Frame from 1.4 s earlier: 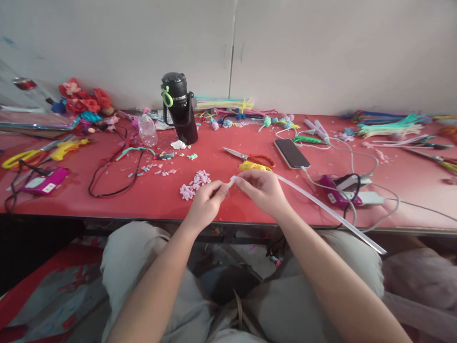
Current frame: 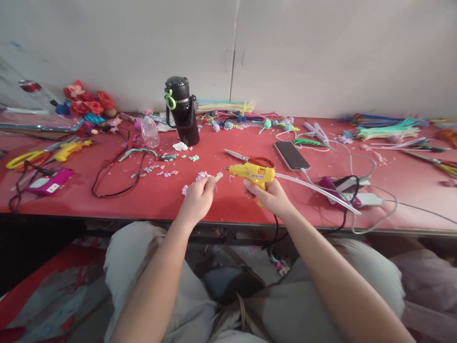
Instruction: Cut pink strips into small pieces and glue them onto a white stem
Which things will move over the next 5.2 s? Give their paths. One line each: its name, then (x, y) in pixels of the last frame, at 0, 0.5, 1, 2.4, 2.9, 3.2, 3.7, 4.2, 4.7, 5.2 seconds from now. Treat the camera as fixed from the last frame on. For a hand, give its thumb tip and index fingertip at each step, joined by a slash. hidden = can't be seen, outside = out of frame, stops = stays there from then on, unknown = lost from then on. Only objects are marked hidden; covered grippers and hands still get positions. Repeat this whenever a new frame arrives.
white stem with pink tip: (218, 177) (216, 177) (216, 177) (215, 176) (197, 168) (198, 169) (200, 171) (197, 171) (195, 172) (215, 173)
small pink piece: hidden hidden hidden hidden hidden hidden hidden hidden (202, 186) (237, 189)
left hand: (234, 173)/(233, 188) (233, 172)/(232, 187) (233, 173)/(232, 187) (233, 173)/(230, 186) (213, 166)/(214, 179) (214, 166)/(214, 180) (216, 168)/(214, 182) (214, 167)/(212, 182) (212, 167)/(212, 182) (231, 170)/(234, 182)
right hand: (263, 177)/(264, 183) (262, 184)/(264, 190) (261, 184)/(262, 188) (267, 179)/(271, 184) (272, 186)/(286, 184) (275, 187)/(283, 185) (271, 186)/(287, 181) (234, 190)/(232, 192) (221, 183)/(222, 186) (254, 187)/(251, 182)

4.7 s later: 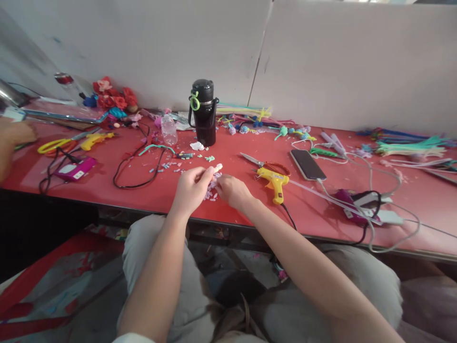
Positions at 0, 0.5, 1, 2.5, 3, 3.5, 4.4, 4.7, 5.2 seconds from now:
white stem with pink tip: (217, 169) (235, 171) (248, 173) (248, 175) (249, 176) (248, 178) (254, 181) stops
small pink piece: (217, 183) (253, 189) (254, 185) (253, 183) (253, 185) (252, 186) (259, 180) stops
left hand: (234, 165)/(231, 180) (251, 169)/(252, 181) (263, 172)/(264, 185) (270, 178)/(267, 192) (269, 178)/(265, 192) (273, 179)/(266, 191) (275, 183)/(268, 197) stops
right hand: (236, 182)/(236, 185) (271, 188)/(266, 183) (274, 185)/(273, 185) (273, 183)/(273, 183) (272, 186)/(272, 187) (270, 183)/(271, 190) (282, 179)/(282, 183) (281, 179)/(281, 183) (284, 177)/(284, 181)

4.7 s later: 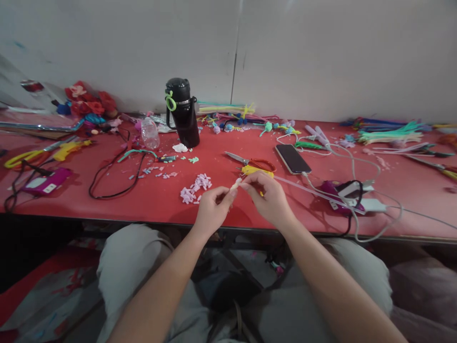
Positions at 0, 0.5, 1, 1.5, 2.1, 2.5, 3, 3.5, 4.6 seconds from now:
white stem with pink tip: (236, 185) (237, 185) (237, 186) (237, 185) (232, 181) (228, 180) (219, 177) (217, 179) (219, 182)
yellow hot glue gun: (258, 171) (258, 171) (258, 171) (258, 171) (258, 171) (259, 176) (270, 171) (260, 188) (251, 193)
left hand: (256, 185)/(251, 200) (258, 187)/(251, 201) (257, 187)/(251, 202) (256, 187)/(251, 200) (251, 181)/(247, 196) (244, 179)/(246, 186) (236, 176)/(235, 185) (234, 178)/(234, 184) (235, 181)/(236, 184)
right hand: (262, 180)/(263, 183) (265, 177)/(266, 181) (262, 179)/(265, 182) (266, 178)/(267, 180) (279, 176)/(282, 186) (275, 181)/(285, 189) (283, 179)/(282, 176) (265, 188)/(268, 192) (261, 196)/(264, 201)

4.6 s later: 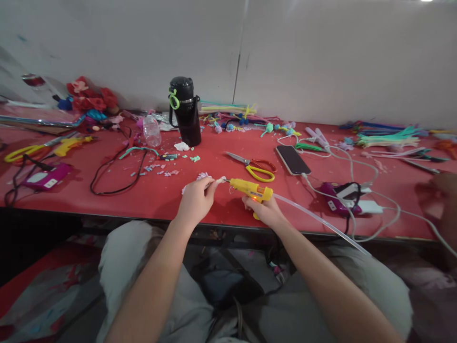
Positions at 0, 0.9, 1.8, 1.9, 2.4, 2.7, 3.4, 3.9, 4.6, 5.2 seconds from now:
white stem with pink tip: (221, 180) (208, 173) (195, 172) (197, 172) (196, 174) (196, 174) (212, 173) (232, 180) stops
yellow hot glue gun: (253, 191) (265, 178) (257, 176) stops
small pink piece: hidden hidden hidden hidden hidden (210, 185) (221, 190) (232, 190) (232, 191) (235, 188)
left hand: (237, 180)/(238, 182) (226, 174)/(226, 178) (211, 171)/(213, 175) (212, 172)/(214, 175) (212, 171)/(213, 176) (212, 171)/(214, 176) (230, 171)/(231, 177) (248, 181)/(247, 189) (249, 181)/(254, 189) (250, 180)/(246, 191)
right hand: (262, 195)/(265, 200) (270, 181)/(267, 177) (255, 196)/(256, 199) (240, 185)/(237, 184) (233, 183)/(233, 182) (230, 182)/(231, 182) (243, 187)/(241, 188) (250, 189)/(251, 193) (250, 186)/(253, 194) (254, 184)/(258, 189)

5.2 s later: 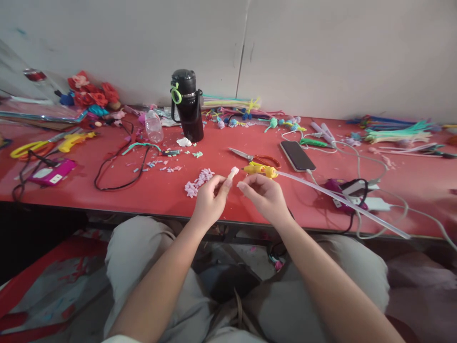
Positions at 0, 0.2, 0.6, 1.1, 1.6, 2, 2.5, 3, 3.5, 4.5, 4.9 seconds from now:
white stem with pink tip: (233, 173) (235, 177) (238, 180) (238, 181) (238, 181) (239, 181) (239, 183) (238, 182) (240, 185) (222, 183) (221, 184)
yellow hot glue gun: (262, 171) (262, 171) (262, 171) (262, 171) (262, 171) (262, 171) (262, 171) (262, 171) (262, 171) (263, 174) (258, 184)
left hand: (253, 176)/(249, 187) (254, 179)/(251, 186) (256, 181)/(253, 188) (256, 183)/(253, 189) (258, 183)/(254, 191) (258, 183)/(254, 190) (257, 185)/(254, 191) (253, 183)/(252, 189) (253, 185)/(253, 192) (233, 182)/(234, 190) (230, 183)/(232, 188)
right hand: (258, 180)/(261, 185) (264, 177)/(265, 182) (264, 176)/(265, 182) (265, 176)/(266, 181) (263, 180)/(262, 180) (265, 180)/(263, 181) (263, 180)/(263, 183) (268, 178)/(266, 181) (265, 179)/(265, 183) (274, 181)/(281, 186) (270, 189)/(274, 195)

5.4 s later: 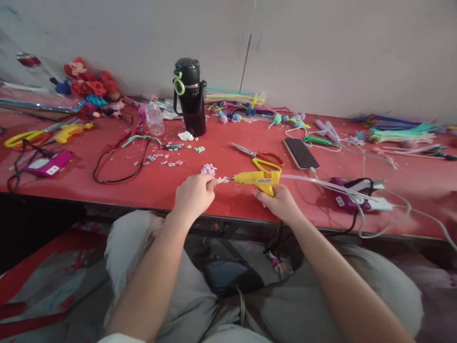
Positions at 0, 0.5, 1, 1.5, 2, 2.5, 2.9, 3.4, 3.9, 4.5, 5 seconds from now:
white stem with pink tip: (222, 180) (223, 181) (221, 180) (197, 165) (199, 166) (196, 165) (204, 162) (231, 164) (236, 165) (234, 165) (239, 169)
yellow hot glue gun: (260, 180) (260, 181) (260, 180) (261, 168) (265, 168) stops
small pink piece: hidden hidden hidden hidden hidden (201, 188) (216, 181) (242, 180) stops
left hand: (233, 179)/(234, 184) (233, 179)/(235, 184) (232, 178)/(233, 183) (211, 165)/(211, 170) (212, 166)/(213, 171) (209, 163)/(213, 169) (219, 162)/(221, 171) (252, 169)/(250, 176) (254, 170)/(252, 178) (252, 170)/(251, 177) (257, 173)/(254, 182)
right hand: (271, 187)/(282, 196) (271, 187)/(282, 195) (271, 187)/(282, 196) (274, 174)/(284, 177) (271, 184)/(278, 190) (223, 184)/(222, 187) (238, 179)/(241, 181) (267, 174)/(270, 176) (264, 180)/(261, 173) (264, 178)/(261, 174) (260, 179)/(260, 179)

